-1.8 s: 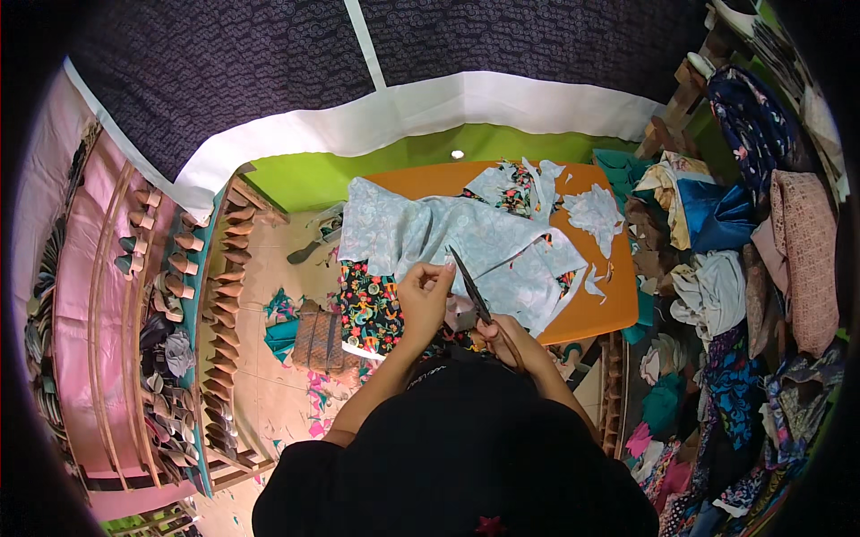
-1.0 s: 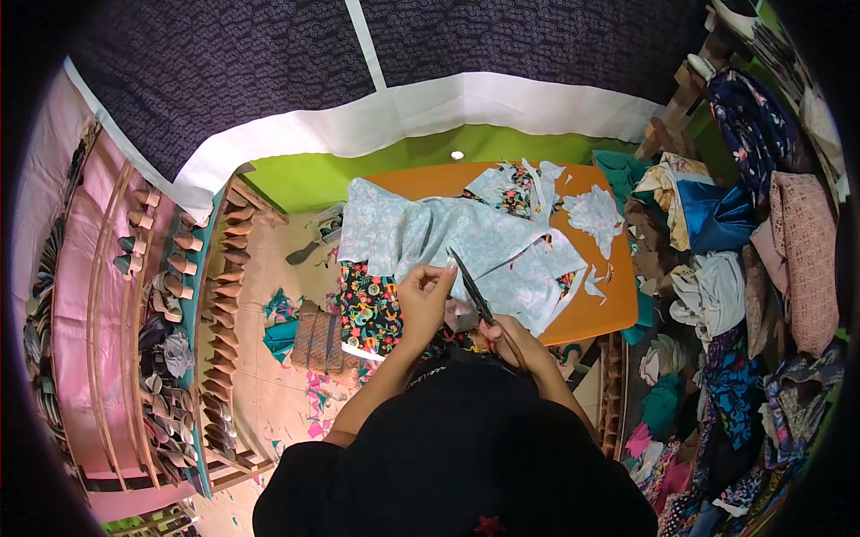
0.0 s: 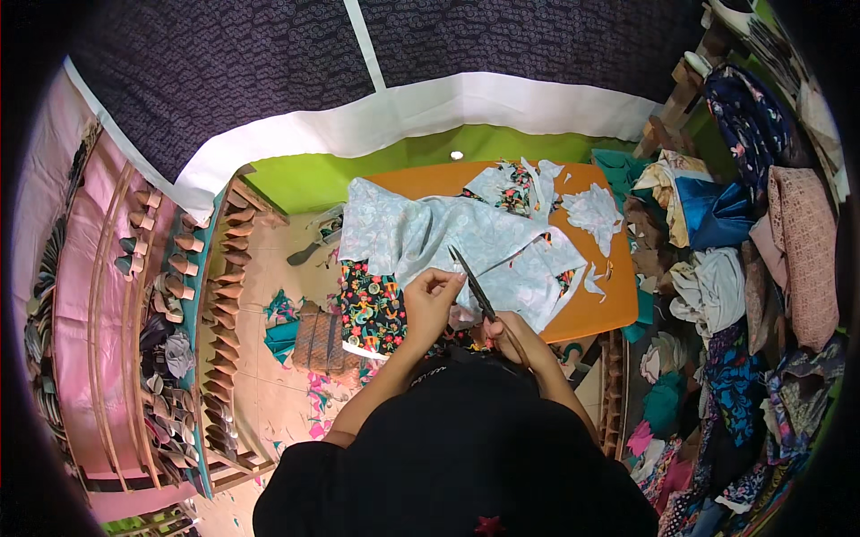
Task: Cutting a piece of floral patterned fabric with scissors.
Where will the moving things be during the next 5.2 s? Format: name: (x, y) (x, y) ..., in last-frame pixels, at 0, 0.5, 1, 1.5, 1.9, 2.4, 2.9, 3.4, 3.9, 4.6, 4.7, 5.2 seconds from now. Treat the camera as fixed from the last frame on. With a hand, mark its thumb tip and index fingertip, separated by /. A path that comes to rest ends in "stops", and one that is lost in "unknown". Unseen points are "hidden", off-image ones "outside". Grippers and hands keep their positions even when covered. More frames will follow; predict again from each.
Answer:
large metal scissors: (484, 302) (487, 305) (490, 306) (500, 305) (487, 311) (488, 310) (488, 311) (488, 313) (505, 303) (510, 274) (512, 270) (507, 284)
left hand: (461, 276)/(457, 283) (464, 280)/(458, 287) (466, 286)/(461, 289) (462, 285)/(460, 290) (463, 286)/(461, 290) (465, 292)/(463, 296) (467, 292)/(465, 298) (463, 294)/(458, 299) (458, 301)/(455, 299) (461, 301)/(456, 309) (468, 306)/(473, 326) (458, 274)/(453, 272)
right hand: (488, 329)/(491, 334) (487, 325)/(496, 338) (487, 323)/(496, 340) (511, 322)/(501, 333) (498, 334)/(490, 339) (495, 335)/(497, 340) (499, 336)/(497, 339) (487, 334)/(499, 341) (496, 325)/(505, 330) (481, 303)/(498, 300) (483, 301)/(502, 297) (490, 302)/(495, 307)

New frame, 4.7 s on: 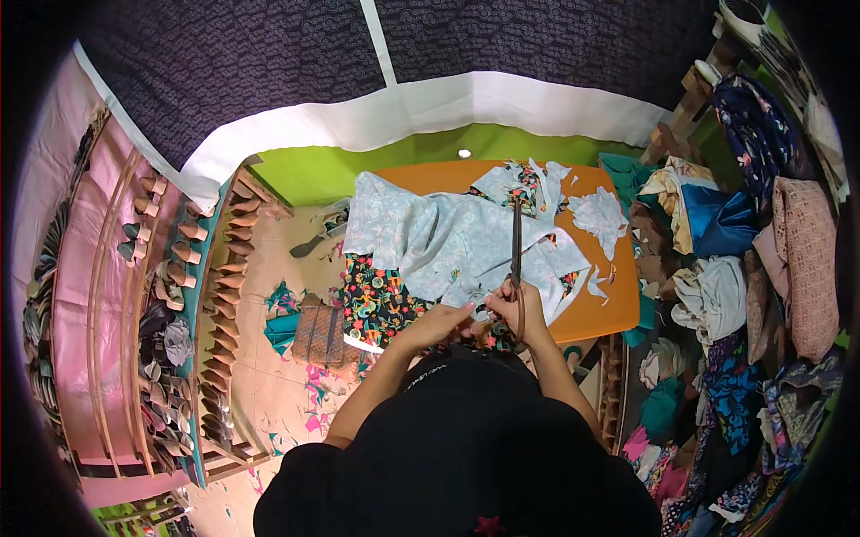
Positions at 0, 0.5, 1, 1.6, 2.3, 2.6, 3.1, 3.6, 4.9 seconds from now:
large metal scissors: (516, 268) (510, 282) (486, 296) (482, 298) (475, 296) (477, 294) (480, 292) (551, 275) (623, 258)
floral fabric with pale blue reverse: (453, 248) (453, 245) (453, 245) (451, 244) (444, 247) (444, 247) (446, 247) (460, 246) (492, 252)
left hand: (472, 303)/(476, 323) (462, 271)/(458, 268) (458, 268)/(447, 256) (463, 271)/(448, 256) (457, 275)/(442, 265) (459, 280)/(443, 269) (464, 282)/(449, 270) (510, 329)/(506, 290) (556, 263)/(573, 263)
right hand: (486, 298)/(505, 296) (494, 299)/(498, 305) (496, 319)/(481, 324) (488, 317)/(478, 321) (482, 319)/(480, 324) (485, 321)/(486, 325) (489, 314)/(487, 324) (522, 284)/(535, 291) (597, 270)/(609, 275)

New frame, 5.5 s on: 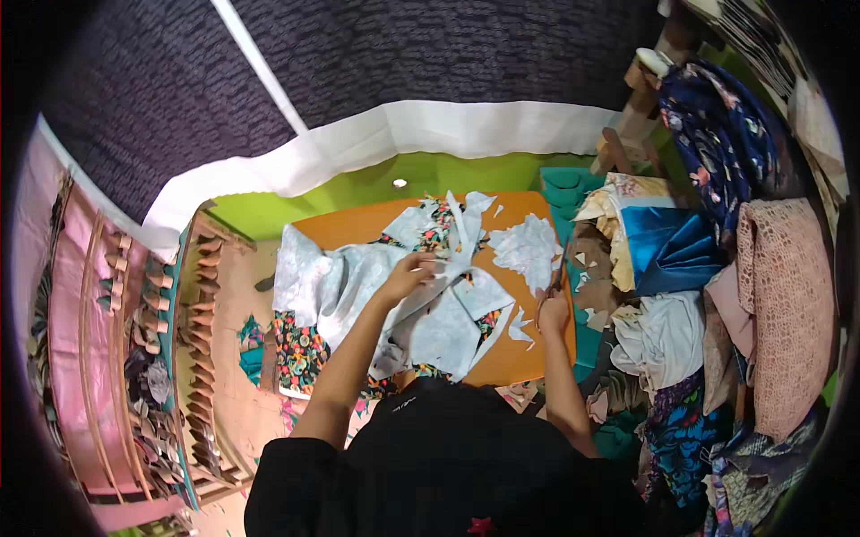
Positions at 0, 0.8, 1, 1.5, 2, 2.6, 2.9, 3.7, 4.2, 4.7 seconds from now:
large metal scissors: (558, 282) (438, 333) (434, 334) (421, 327) (389, 321) (389, 307) (409, 295) (423, 296) (429, 300) (427, 322)
floral fabric with pale blue reverse: (387, 298) (374, 298) (373, 298) (344, 316) (335, 323) (325, 330) (322, 329) (332, 322) (345, 311) (351, 307)
left hand: (431, 269)/(434, 259) (389, 352)/(358, 338) (376, 350)/(359, 343) (331, 323)/(337, 323) (321, 327)/(331, 323) (335, 377)/(346, 355) (325, 357)/(333, 350) (331, 351)/(351, 330) (338, 316)/(336, 313) (370, 323)/(374, 337)
right hand: (537, 288)/(546, 292) (439, 353)/(455, 350) (433, 352)/(450, 349) (414, 349)/(426, 353) (373, 348)/(390, 342) (358, 333)/(383, 329) (391, 300)/(394, 313) (381, 316)/(409, 319) (384, 314)/(412, 311) (384, 326)/(404, 327)

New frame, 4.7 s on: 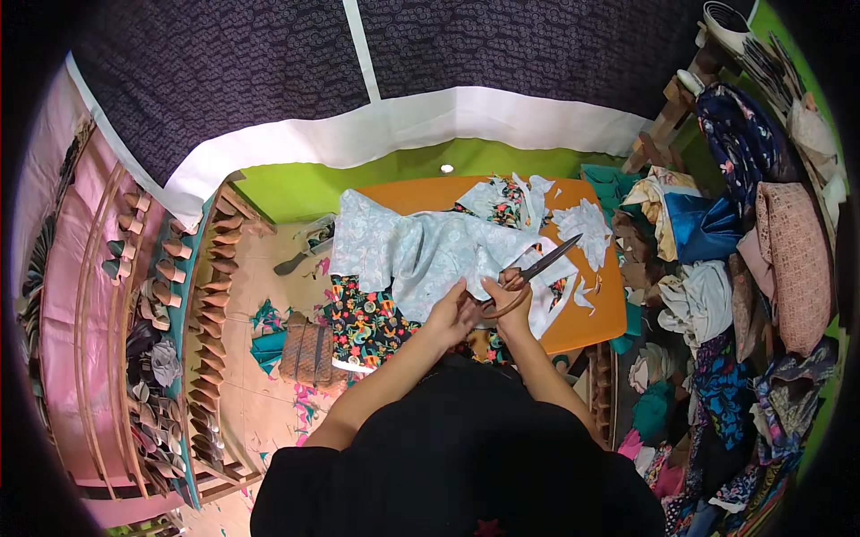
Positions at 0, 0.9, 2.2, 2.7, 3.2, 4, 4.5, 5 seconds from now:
large metal scissors: (528, 274) (477, 313) (461, 296) stops
left hand: (462, 280)/(465, 294) (439, 250)/(422, 241) (442, 266)/(410, 247) (440, 264)/(406, 246) (439, 264)/(404, 245) (441, 272)/(408, 249) (446, 275)/(417, 253) (446, 278)/(418, 255)
right hand: (484, 279)/(504, 280) (479, 327)/(471, 330) (476, 304)/(445, 318) (470, 309)/(458, 327) (465, 311)/(465, 327) (468, 317)/(467, 330) stops

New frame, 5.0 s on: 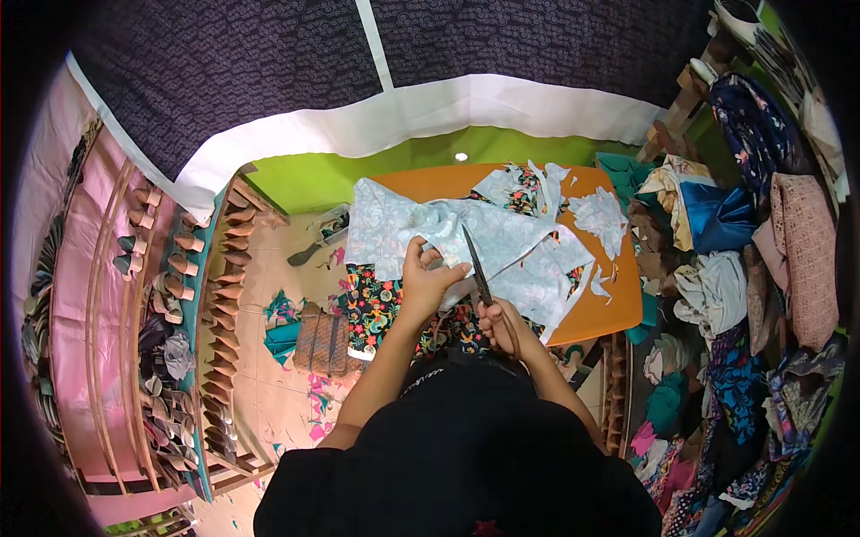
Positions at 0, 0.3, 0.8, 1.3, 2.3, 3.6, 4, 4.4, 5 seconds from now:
left hand: (466, 265)/(437, 242) (466, 266)/(436, 243) (467, 273)/(441, 241) (470, 274)/(445, 242) (454, 252)/(447, 252) (460, 256)/(445, 253) (458, 256)/(444, 250) (462, 262)/(449, 252) (456, 254)/(448, 253)

